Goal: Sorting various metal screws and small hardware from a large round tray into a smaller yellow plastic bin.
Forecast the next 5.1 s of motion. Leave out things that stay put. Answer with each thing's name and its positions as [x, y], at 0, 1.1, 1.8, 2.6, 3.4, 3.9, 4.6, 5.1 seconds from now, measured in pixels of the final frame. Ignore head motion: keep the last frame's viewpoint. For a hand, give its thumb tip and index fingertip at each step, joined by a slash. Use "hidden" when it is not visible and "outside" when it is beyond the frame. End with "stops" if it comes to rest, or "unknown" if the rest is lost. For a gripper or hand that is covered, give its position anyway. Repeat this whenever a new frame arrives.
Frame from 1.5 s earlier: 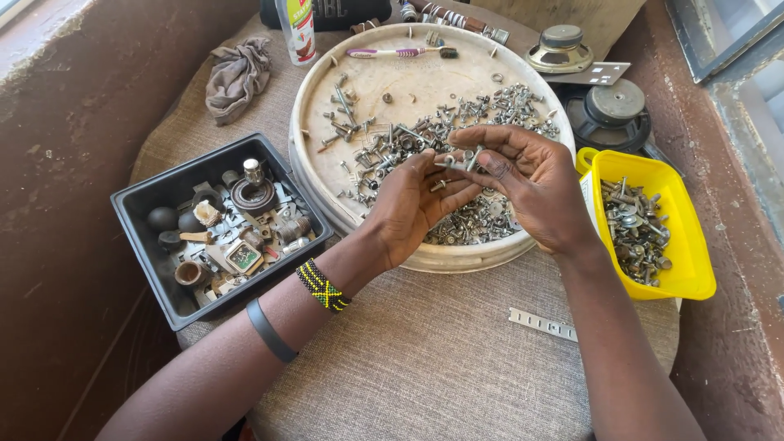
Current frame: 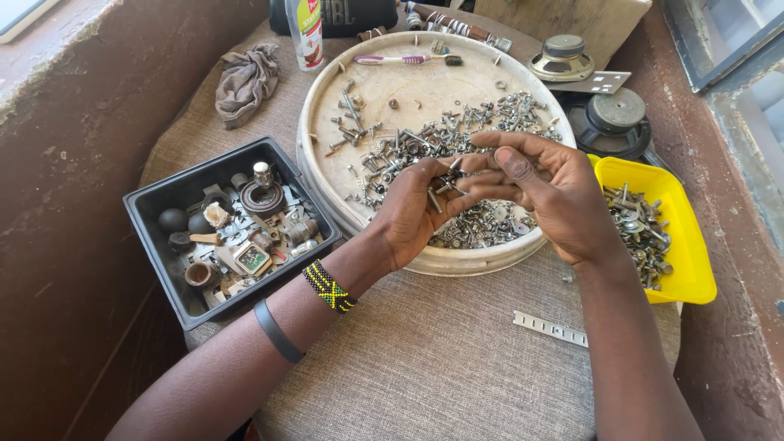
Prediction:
short silver screw: hidden hidden [467, 164] [713, 227] hidden hidden hidden hidden
left hand: [447, 168]/[471, 164] [452, 172]/[474, 159] [456, 154]/[484, 171] [452, 156]/[476, 166] [429, 141]/[453, 157] [426, 141]/[453, 156] [434, 147]/[460, 163] [439, 145]/[464, 170]
right hand: [500, 157]/[474, 141] [605, 230]/[597, 202] [481, 169]/[472, 158] [710, 238]/[716, 219] [492, 172]/[494, 157] [465, 191]/[469, 168] [484, 182]/[481, 165] [625, 198]/[624, 190]

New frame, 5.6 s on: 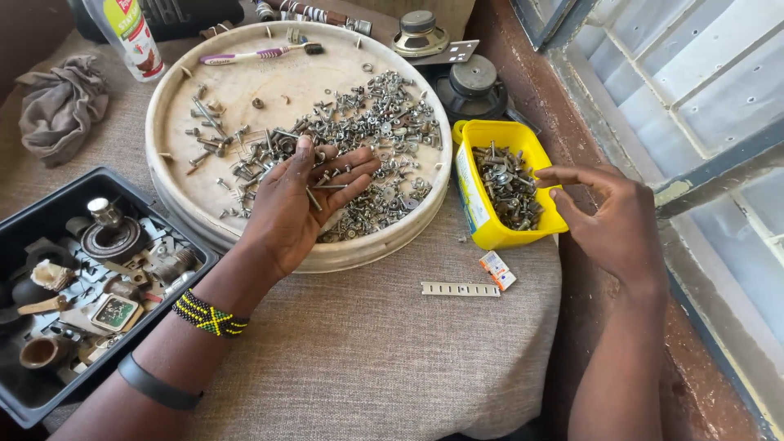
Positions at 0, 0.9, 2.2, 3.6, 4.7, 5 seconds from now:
left hand: [304, 139]/[334, 157] [309, 144]/[343, 158] [310, 141]/[344, 157] [317, 144]/[361, 153] [314, 143]/[343, 155] [312, 143]/[344, 155]
right hand: [549, 195]/[539, 174] [332, 193]/[333, 177] [396, 171]/[391, 157] [522, 161]/[530, 157] [329, 193]/[313, 176] [317, 216]/[319, 200]

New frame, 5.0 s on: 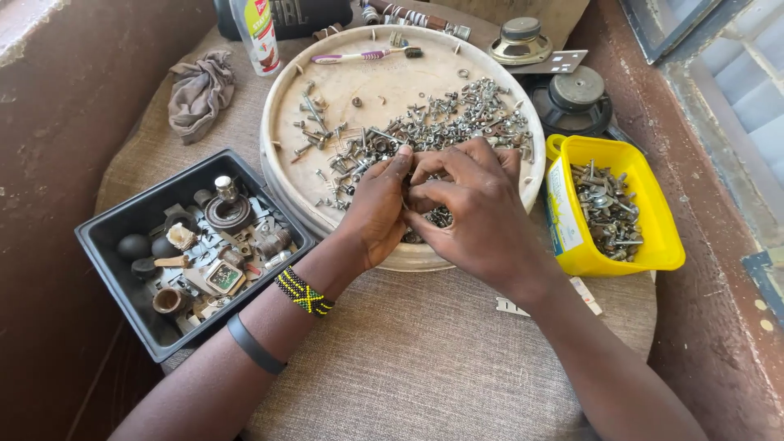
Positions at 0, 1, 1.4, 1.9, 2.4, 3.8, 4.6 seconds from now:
handful of metal screws: [408, 190] [424, 180] [415, 178] [421, 186] [435, 184] stops
left hand: [410, 145]/[439, 160] [413, 145]/[436, 169] [409, 144]/[437, 156] [434, 166]/[455, 162] [431, 173]/[455, 163] [424, 159]/[447, 157] [424, 157]/[448, 164]
right hand: [408, 217]/[413, 202] [596, 219]/[586, 208] [427, 197]/[419, 176] [441, 194]/[443, 177] [640, 202]/[653, 186] [484, 202]/[482, 186] [603, 225]/[588, 215]

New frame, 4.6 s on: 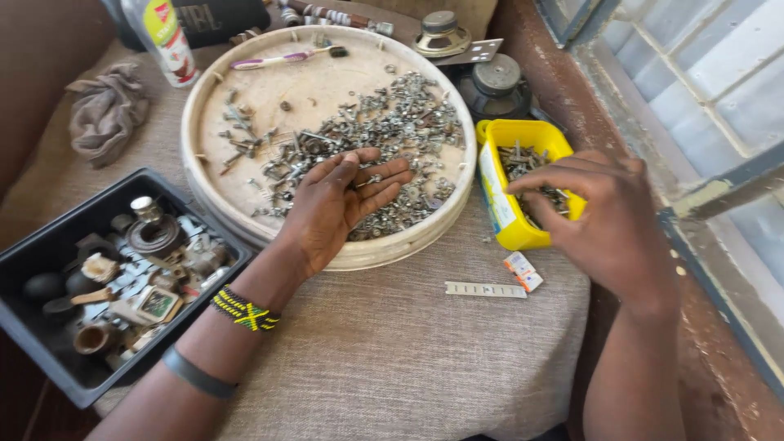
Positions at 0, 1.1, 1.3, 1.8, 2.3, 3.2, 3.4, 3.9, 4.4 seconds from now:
small silver screw: [371, 180] [400, 171] [519, 160] [595, 183] hidden hidden hidden hidden hidden
small metal screw: hidden hidden hidden hidden hidden [430, 173] [539, 157] hidden hidden
right hand: [525, 199]/[511, 192] [409, 173]/[400, 162] [522, 165]/[522, 156] [598, 191]/[603, 177] [446, 202]/[438, 189] [429, 185]/[432, 177] [535, 167]/[543, 161] [529, 205]/[529, 197] [348, 191]/[349, 165]

